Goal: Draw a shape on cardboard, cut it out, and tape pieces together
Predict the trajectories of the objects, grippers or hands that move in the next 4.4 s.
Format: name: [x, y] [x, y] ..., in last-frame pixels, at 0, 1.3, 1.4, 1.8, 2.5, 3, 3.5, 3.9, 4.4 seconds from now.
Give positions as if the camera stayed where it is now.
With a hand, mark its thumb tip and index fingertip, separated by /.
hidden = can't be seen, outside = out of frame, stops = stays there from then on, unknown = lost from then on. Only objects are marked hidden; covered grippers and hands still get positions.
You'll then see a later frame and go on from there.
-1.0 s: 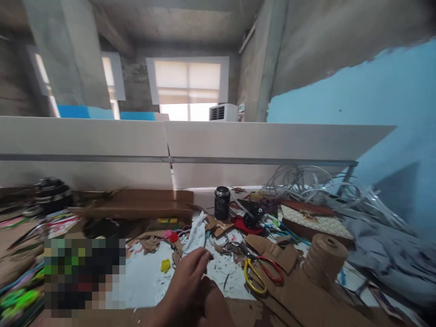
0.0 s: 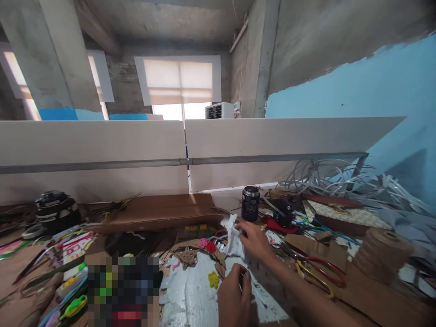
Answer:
large printed cardboard piece: [364, 298] [364, 298] [364, 298] [364, 298] [364, 298] [364, 298] [390, 308] [380, 275] [303, 270]
narrow cardboard strip: hidden [353, 289] [353, 289] [350, 290] [320, 222] [338, 252] [338, 252] hidden hidden
crumpled white tissue: [233, 236] [230, 213] stops
left hand: [245, 272]/[249, 282] [232, 268]/[234, 252] [233, 269]/[233, 252] [231, 273]/[234, 256] [229, 275]/[235, 262] [232, 271]/[235, 255] [232, 271]/[235, 256] [243, 271]/[244, 253] outside/[304, 287]
right hand: [245, 235]/[235, 230] [398, 321]/[373, 286] outside/[378, 288] [382, 323]/[362, 285] [363, 238]/[334, 218] outside/[401, 320] outside/[435, 322] outside [348, 264]/[330, 264]

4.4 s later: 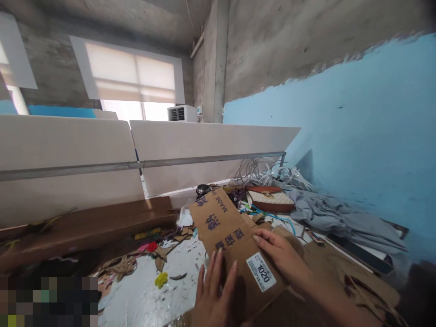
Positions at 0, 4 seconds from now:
large printed cardboard piece: [235, 250] [198, 281]
left hand: [236, 306]/[232, 264] [189, 273]/[194, 261]
right hand: [253, 236]/[248, 240] [169, 238]/[170, 235]

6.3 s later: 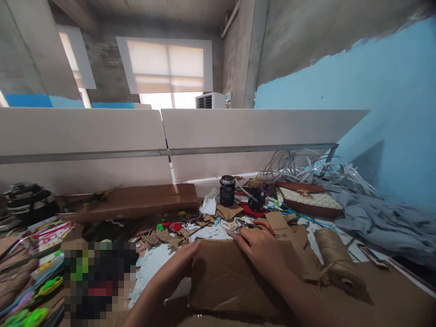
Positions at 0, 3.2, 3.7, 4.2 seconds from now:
large printed cardboard piece: [235, 277] [212, 275] [204, 272] [204, 272]
narrow cardboard strip: [290, 238] [292, 239] [298, 235] [298, 235]
left hand: [202, 236]/[211, 245] [179, 252]/[171, 239] [169, 250]/[163, 240] [170, 251]/[164, 239]
right hand: [235, 233]/[242, 247] [316, 292]/[300, 275] [310, 300]/[303, 297] [356, 279]/[333, 257]

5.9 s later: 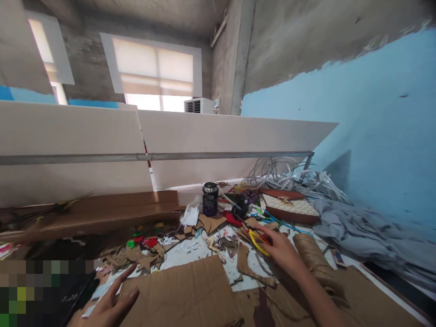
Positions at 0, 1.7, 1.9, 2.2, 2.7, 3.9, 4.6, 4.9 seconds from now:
yellow and red handled scissors: [258, 239] [277, 246] stops
right hand: [262, 245]/[252, 230] [238, 298]/[238, 292] [239, 297]/[239, 293] [236, 299]/[244, 299] unknown

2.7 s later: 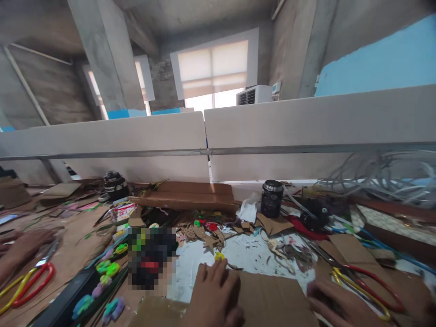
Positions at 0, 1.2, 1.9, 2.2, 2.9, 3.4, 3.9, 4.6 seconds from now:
left hand: [243, 313]/[239, 274] [271, 323]/[272, 283] [262, 314]/[269, 287] outside/[272, 288] outside/[276, 294] outside/[273, 293] outside/[273, 293] outside/[273, 293]

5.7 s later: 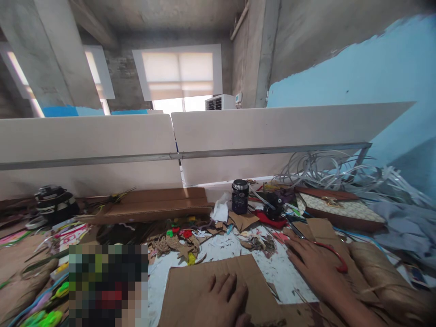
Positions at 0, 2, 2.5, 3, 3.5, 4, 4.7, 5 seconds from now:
large printed cardboard piece: [219, 292] [219, 292] [219, 292] [219, 292] [219, 292] [234, 295] stops
red pen: hidden hidden hidden [215, 260] [269, 247] [268, 254] [228, 269] [223, 272]
right hand: [289, 251]/[284, 242] [202, 273]/[193, 266] [86, 291]/[86, 294] [214, 251]/[204, 241] [279, 242]/[271, 245] [271, 250]/[266, 252] [216, 267]/[220, 276] [210, 271]/[217, 277]

